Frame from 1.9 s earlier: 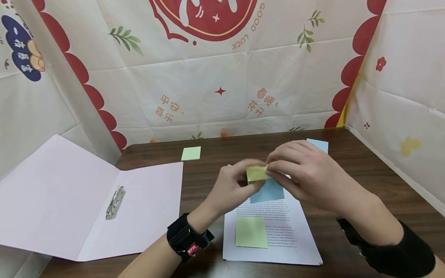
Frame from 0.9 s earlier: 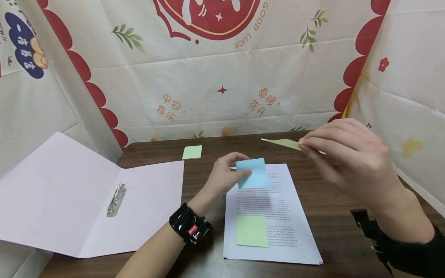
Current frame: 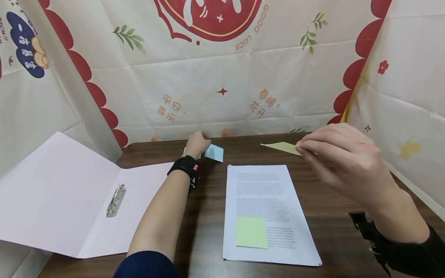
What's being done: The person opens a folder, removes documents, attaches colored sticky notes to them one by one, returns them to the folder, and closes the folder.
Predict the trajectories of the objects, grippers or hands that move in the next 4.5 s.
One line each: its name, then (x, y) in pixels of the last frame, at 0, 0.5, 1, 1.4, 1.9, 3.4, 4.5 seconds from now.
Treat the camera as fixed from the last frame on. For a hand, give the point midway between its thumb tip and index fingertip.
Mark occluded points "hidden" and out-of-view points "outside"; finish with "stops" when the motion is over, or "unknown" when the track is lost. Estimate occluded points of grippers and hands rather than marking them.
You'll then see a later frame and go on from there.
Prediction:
yellow sticky note: (282, 148) (280, 141) (269, 154) (271, 169) (280, 200) (279, 208) (277, 209)
left hand: (216, 140) (250, 148) (260, 152) (265, 164) (270, 192) (271, 213) (271, 214)
right hand: (306, 150) (304, 153) (284, 169) (290, 161) (291, 190) (288, 198) (296, 211)

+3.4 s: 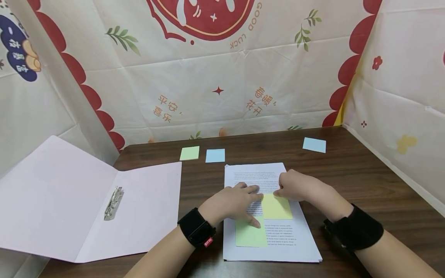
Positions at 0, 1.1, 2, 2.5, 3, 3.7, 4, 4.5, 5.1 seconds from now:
yellow sticky note: (277, 206) (275, 207) (267, 209) (275, 207) (275, 207) (275, 207) (277, 207) hidden hidden
printed white paper document: (265, 207) (265, 207) (265, 207) (265, 207) (265, 207) (265, 207) (265, 208) (265, 210) (266, 221)
left hand: (269, 211) (269, 212) (269, 212) (269, 212) (276, 223) (287, 250) (278, 235) (238, 170) (172, 163)
right hand: (286, 196) (293, 208) (277, 210) (290, 210) (293, 210) (294, 208) (286, 192) (290, 165) (281, 234)

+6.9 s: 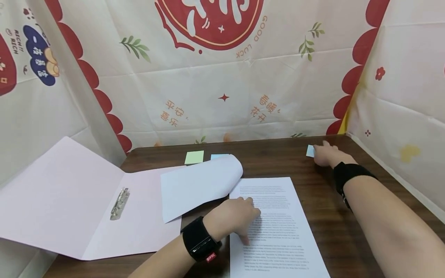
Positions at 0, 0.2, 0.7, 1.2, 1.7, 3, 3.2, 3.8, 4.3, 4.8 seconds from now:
blue sticky note pad: (312, 151) (312, 152) (320, 161) (295, 158) (262, 175) (247, 171) (250, 170) (256, 176) (254, 180) (258, 177)
left hand: (257, 233) (257, 233) (259, 232) (268, 183) (269, 149) (259, 149) (259, 149) (272, 163) (267, 163) (273, 163)
right hand: (322, 152) (324, 157) (329, 159) (300, 146) (271, 151) (256, 177) (260, 179) (269, 164) (267, 169) (279, 156)

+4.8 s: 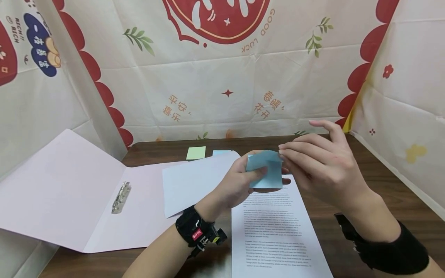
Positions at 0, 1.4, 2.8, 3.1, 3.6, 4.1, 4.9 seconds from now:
blue sticky note pad: (266, 175) (178, 136) (172, 153) stops
single blue sticky note: (265, 158) (279, 142) (267, 158) (271, 178) (276, 225) (275, 228) (276, 229)
left hand: (279, 161) (181, 127) (260, 158) (264, 175) (268, 221) (268, 232) (270, 234)
right hand: (288, 153) (300, 144) (283, 151) (289, 169) (288, 212) (286, 218) (286, 218)

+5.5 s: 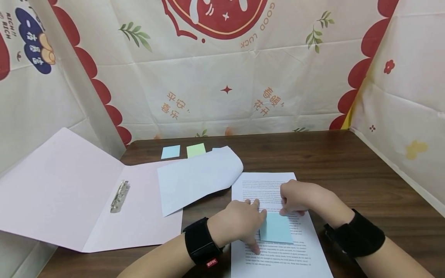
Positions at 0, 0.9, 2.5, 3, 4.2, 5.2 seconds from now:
left hand: (271, 231) (268, 234) (263, 210) (185, 176) (255, 185) (244, 176)
right hand: (291, 214) (291, 214) (301, 211) stops

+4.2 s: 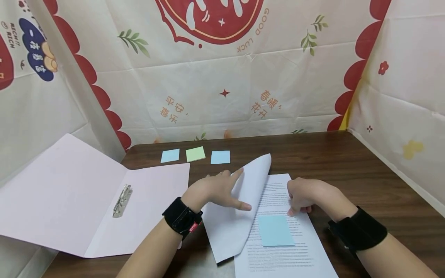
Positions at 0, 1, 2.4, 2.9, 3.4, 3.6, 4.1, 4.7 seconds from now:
yellow sticky note: hidden (284, 213) (270, 195) (280, 172) (276, 169) (280, 167) stops
printed white paper document: (271, 222) (270, 217) (259, 190) (266, 162) (263, 160) (267, 160) (270, 158) (267, 161)
pale pink folder with metal clip: (108, 201) (108, 201) (108, 201) (108, 201) (108, 201) (108, 201) (108, 201) (106, 214)
left hand: (253, 187) (242, 178) (243, 155) (234, 142) (232, 139) (226, 137) (165, 172) (159, 186)

